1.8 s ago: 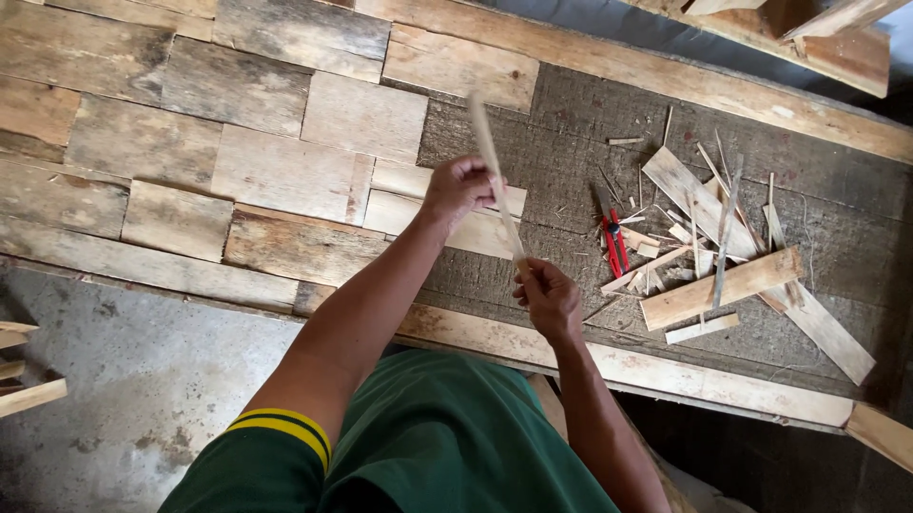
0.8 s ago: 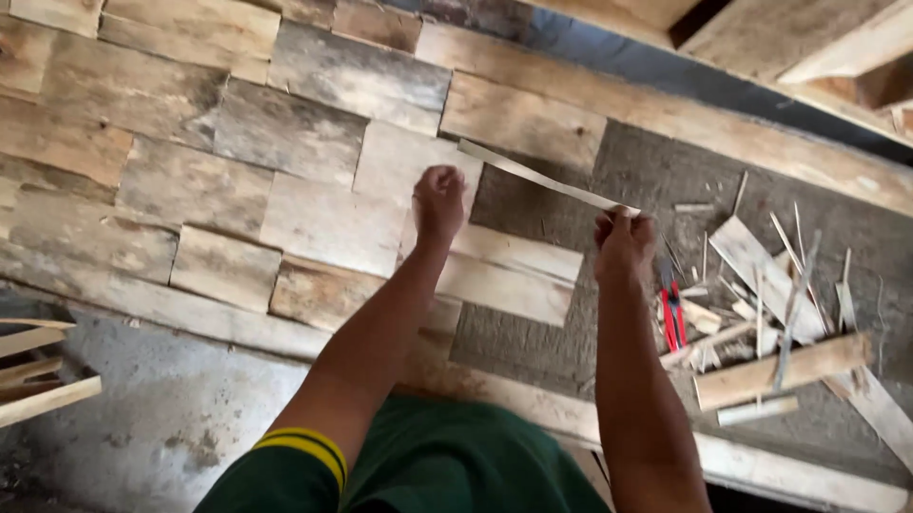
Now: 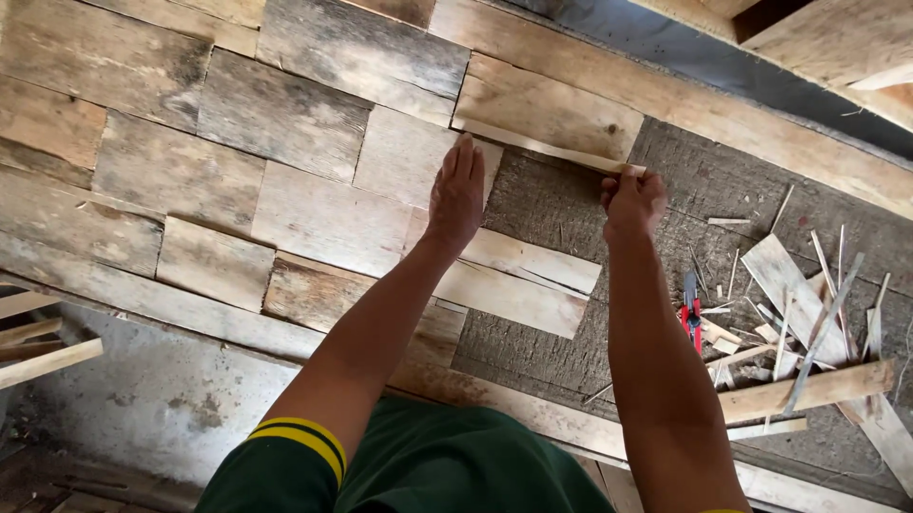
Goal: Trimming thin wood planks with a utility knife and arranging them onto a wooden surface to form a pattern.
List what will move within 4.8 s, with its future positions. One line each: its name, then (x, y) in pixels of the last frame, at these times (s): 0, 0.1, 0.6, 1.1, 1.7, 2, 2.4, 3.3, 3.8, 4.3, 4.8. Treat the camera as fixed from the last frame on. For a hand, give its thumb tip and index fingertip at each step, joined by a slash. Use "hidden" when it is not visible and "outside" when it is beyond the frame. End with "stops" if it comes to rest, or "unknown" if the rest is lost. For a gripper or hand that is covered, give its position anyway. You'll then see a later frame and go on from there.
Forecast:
left hand: (470, 181)/(475, 144) (472, 188)/(473, 145) (474, 182)/(475, 143) (476, 183)/(476, 139) (473, 186)/(474, 139) (473, 187)/(474, 140) (474, 190)/(477, 138) (471, 193)/(484, 141) (475, 194)/(484, 138) (475, 194)/(484, 139) (518, 171)/(529, 137)
right hand: (631, 164)/(626, 169) (628, 167)/(626, 171) (627, 169)/(624, 172) (635, 173)/(634, 179) (632, 177)/(630, 185) (629, 178)/(630, 185) (629, 179)/(630, 186) (631, 182)/(631, 186) (606, 182)/(609, 175) stops

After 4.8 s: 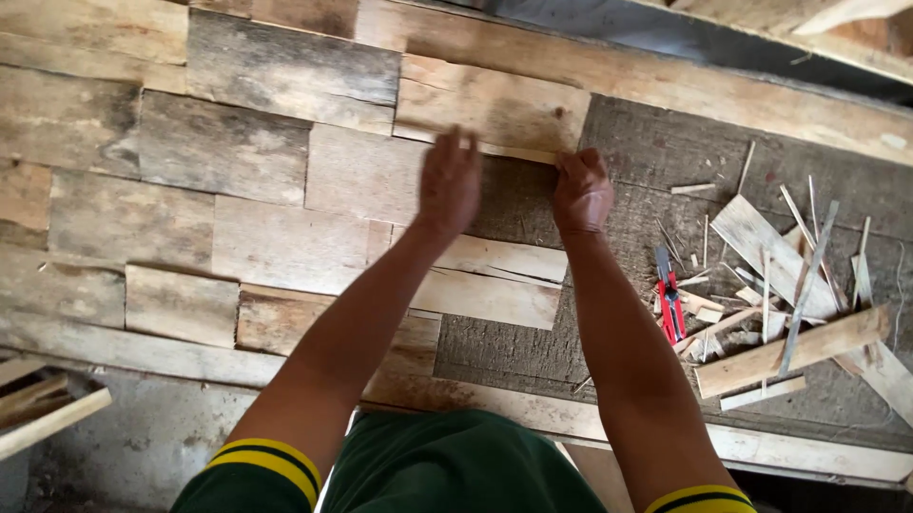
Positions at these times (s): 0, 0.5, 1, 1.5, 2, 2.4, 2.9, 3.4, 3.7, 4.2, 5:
red utility knife: (669, 296) (669, 296) (671, 290) (668, 281) (572, 205) stops
left hand: (468, 165)/(470, 129) (532, 204)/(530, 180) (534, 193)/(557, 156) (527, 195)/(556, 160) (543, 204)/(560, 161) (533, 205)/(555, 166) (536, 209)/(559, 157) (528, 203)/(560, 158) (526, 203)/(549, 165) (516, 195)/(543, 166) (543, 197)/(557, 160)
right hand: (560, 161)/(558, 159) (558, 164)/(556, 157) (650, 298)/(684, 292) (653, 278)/(674, 286) (573, 222)/(588, 183) (560, 221)/(587, 183) (552, 226)/(587, 182) (557, 227)/(585, 180) (556, 225)/(587, 181) (558, 223)/(585, 182) (563, 226)/(581, 177)

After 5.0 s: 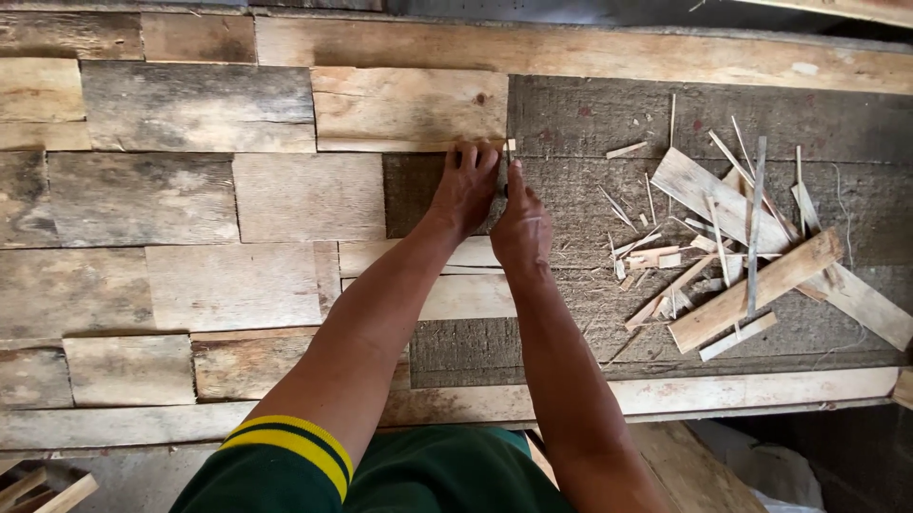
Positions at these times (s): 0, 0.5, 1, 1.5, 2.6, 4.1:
red utility knife: (508, 184) (507, 181) (508, 186) (511, 179) (506, 184) (517, 217)
left hand: (487, 185)/(493, 146) (490, 183)/(495, 146) (490, 182)/(495, 141) (487, 183)/(497, 145) (489, 184)/(497, 141) (466, 222)/(464, 220)
right hand: (512, 211)/(518, 158) (513, 212)/(518, 161) (515, 213)/(518, 168) (518, 195)/(525, 156) (514, 208)/(518, 161) (568, 205)/(596, 179)

